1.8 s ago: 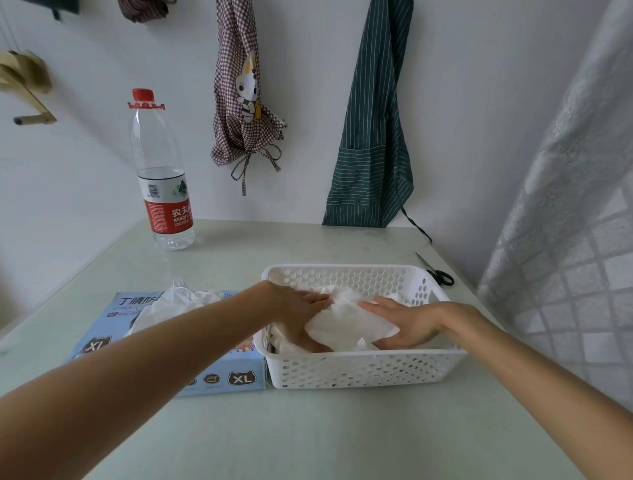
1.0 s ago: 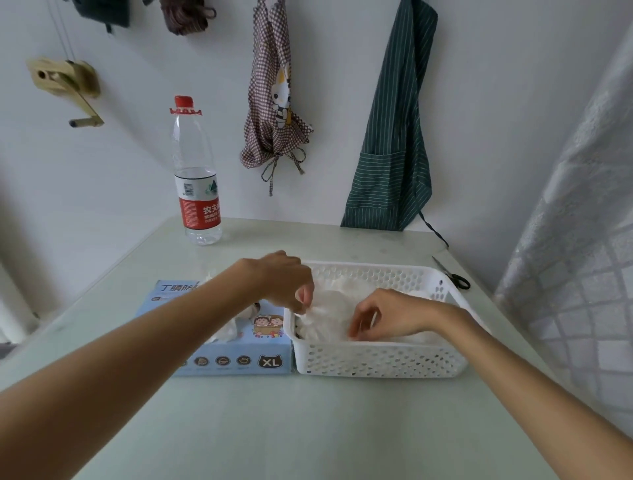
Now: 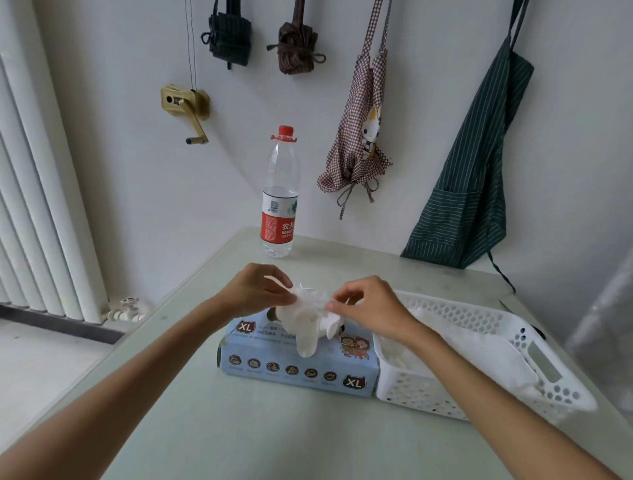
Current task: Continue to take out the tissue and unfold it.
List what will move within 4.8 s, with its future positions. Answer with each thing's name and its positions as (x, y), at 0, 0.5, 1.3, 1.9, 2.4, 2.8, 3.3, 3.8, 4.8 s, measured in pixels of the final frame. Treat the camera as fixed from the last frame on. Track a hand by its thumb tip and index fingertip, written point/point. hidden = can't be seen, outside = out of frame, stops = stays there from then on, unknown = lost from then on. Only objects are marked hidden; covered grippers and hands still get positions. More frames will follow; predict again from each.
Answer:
white disposable glove: (308, 315) (329, 312) (406, 297) (456, 303) (506, 298) (528, 271) (470, 336) (474, 347) (474, 347)
left hand: (294, 299)/(290, 290) (305, 317)/(306, 306) (400, 293)/(383, 297) (450, 271)/(448, 263) (433, 258)/(432, 260) (430, 234)/(432, 240) (424, 297)/(418, 293) (406, 294)/(423, 288) (416, 370)/(400, 320)
right hand: (323, 306)/(325, 305) (324, 305)/(347, 312) (417, 288)/(402, 267) (471, 259)/(463, 230) (536, 243)/(522, 246) (549, 222)/(542, 231) (494, 307)/(491, 315) (495, 318)/(496, 300) (460, 380)/(456, 374)

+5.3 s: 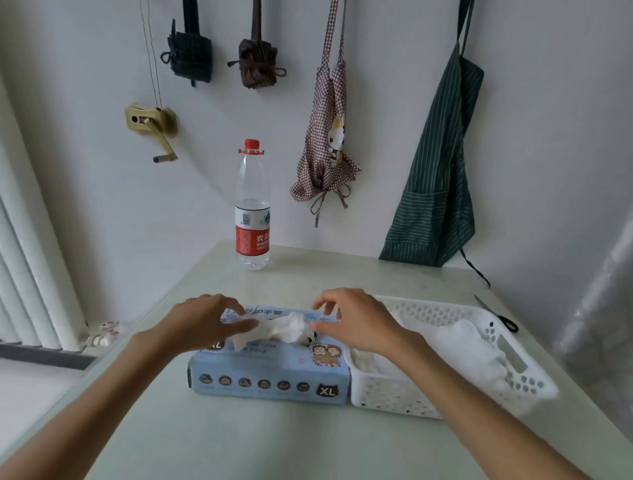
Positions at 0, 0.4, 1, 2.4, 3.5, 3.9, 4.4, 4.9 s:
white disposable glove: (277, 330) (244, 320) (248, 319) (397, 305) (458, 294) (439, 277) (416, 317) (426, 346)
left hand: (260, 323)/(250, 309) (245, 297)/(249, 298) (247, 281)/(250, 283) (363, 283)/(372, 297) (414, 288)/(411, 290) (384, 255)/(392, 263) (383, 279)/(386, 274) (418, 314)/(422, 295)
right hand: (307, 321)/(311, 308) (254, 317)/(255, 310) (271, 297)/(277, 284) (416, 257)/(387, 257) (450, 244)/(445, 225) (477, 239)/(479, 237) (458, 300)/(455, 295) (482, 325)/(483, 306)

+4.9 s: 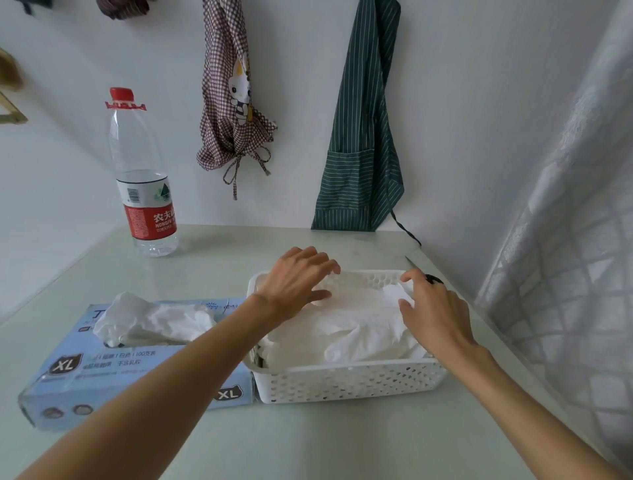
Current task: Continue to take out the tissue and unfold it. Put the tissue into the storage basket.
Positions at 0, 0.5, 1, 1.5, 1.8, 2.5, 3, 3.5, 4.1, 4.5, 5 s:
white disposable glove: (153, 323) (153, 323) (153, 323) (153, 323) (153, 323) (95, 308) (83, 314) (92, 271) (122, 292) (184, 250) (268, 250)
left hand: (338, 287)/(342, 264) (320, 353)/(306, 296) (309, 310)/(309, 295) (236, 273)/(257, 258) (132, 309)/(130, 292) (141, 289)/(147, 284) (137, 265)/(136, 277) (126, 257)/(131, 264) (158, 286)/(182, 277) (197, 239)/(213, 245) (229, 207)/(221, 207)
right hand: (403, 290)/(404, 269) (354, 343)/(353, 303) (358, 334)/(351, 310) (309, 317)/(309, 320) (181, 319)/(205, 296) (183, 282)/(190, 289) (166, 288)/(177, 280) (176, 273)/(169, 271) (209, 249)/(214, 238) (282, 197)/(279, 191) (350, 184)/(348, 177)

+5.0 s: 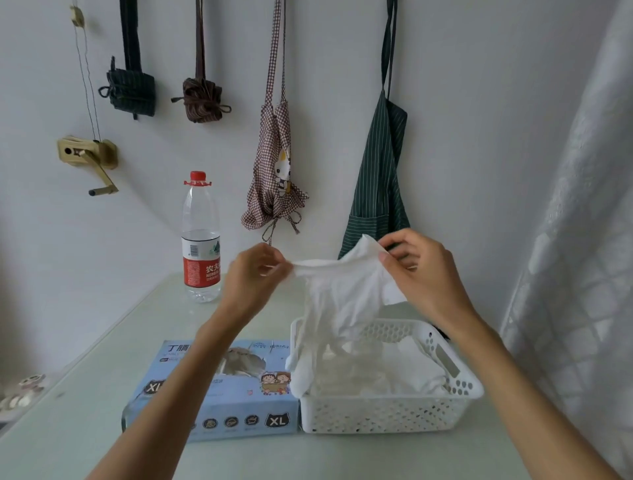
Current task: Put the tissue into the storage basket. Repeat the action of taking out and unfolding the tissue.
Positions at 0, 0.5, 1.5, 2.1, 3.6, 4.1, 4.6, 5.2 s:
white disposable glove: (338, 299) (344, 315) (365, 362) stops
white disposable glove: hidden hidden hidden hidden hidden (208, 365) (226, 356) (219, 349)
left hand: (290, 266)/(286, 266) (309, 277)/(313, 276) (343, 378)/(347, 354) (324, 371)/(329, 363) (207, 365)/(213, 341) (192, 385)/(197, 339) (195, 385)/(196, 339) (224, 336)/(217, 343)
right hand: (381, 254)/(380, 249) (384, 287)/(376, 284) (376, 372)/(367, 346) (370, 332)/(359, 325) (299, 352)/(278, 347) (213, 373)/(234, 369) (250, 317)/(246, 322) (232, 355)/(238, 352)

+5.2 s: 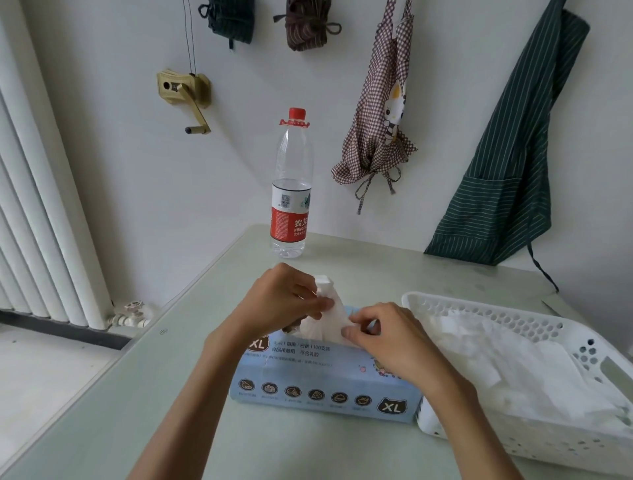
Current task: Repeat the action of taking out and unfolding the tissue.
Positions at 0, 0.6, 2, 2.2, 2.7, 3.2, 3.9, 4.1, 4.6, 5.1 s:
white disposable glove: (324, 315) (331, 305) (323, 307) (328, 317) (328, 305) (338, 310) (327, 283) (335, 279) (432, 215) outside
left hand: (333, 301)/(322, 308) (328, 281)/(332, 270) (314, 283)/(312, 265) (297, 361)/(283, 293) (294, 367)/(290, 301) (304, 246)/(308, 227) (265, 255)/(292, 252) (305, 256)/(306, 246) (333, 197)/(338, 218) (486, 269)/(484, 279)
right hand: (340, 324)/(343, 321) (337, 321)/(341, 282) (348, 301)/(347, 294) (354, 294)/(350, 289) (340, 262)/(342, 255) (324, 274)/(337, 263) (372, 235)/(363, 234) (376, 221)/(367, 225) (479, 155)/(468, 177) outside

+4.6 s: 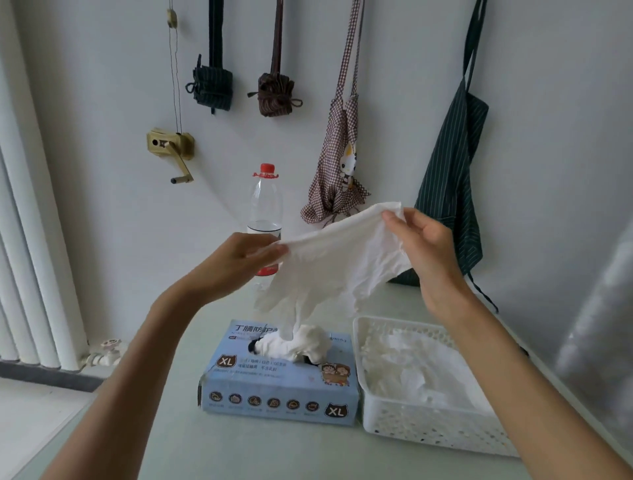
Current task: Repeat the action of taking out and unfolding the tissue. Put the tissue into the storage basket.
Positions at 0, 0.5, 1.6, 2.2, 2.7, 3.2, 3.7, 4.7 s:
white disposable glove: (334, 262) (490, 323) (458, 367) (452, 372) stops
left hand: (285, 245)/(291, 259) (408, 294)/(408, 302) (438, 360)/(394, 349) (416, 330)/(418, 313) (419, 406)/(403, 340) (414, 403)/(398, 342) (283, 326)/(294, 307) (289, 315)/(296, 322)
right hand: (384, 215)/(379, 229) (524, 265)/(515, 265) (491, 341)/(487, 329) (491, 344)/(483, 327) (446, 416)/(440, 357) (490, 408)/(468, 371) (344, 332)/(334, 325) (313, 332)/(318, 317)

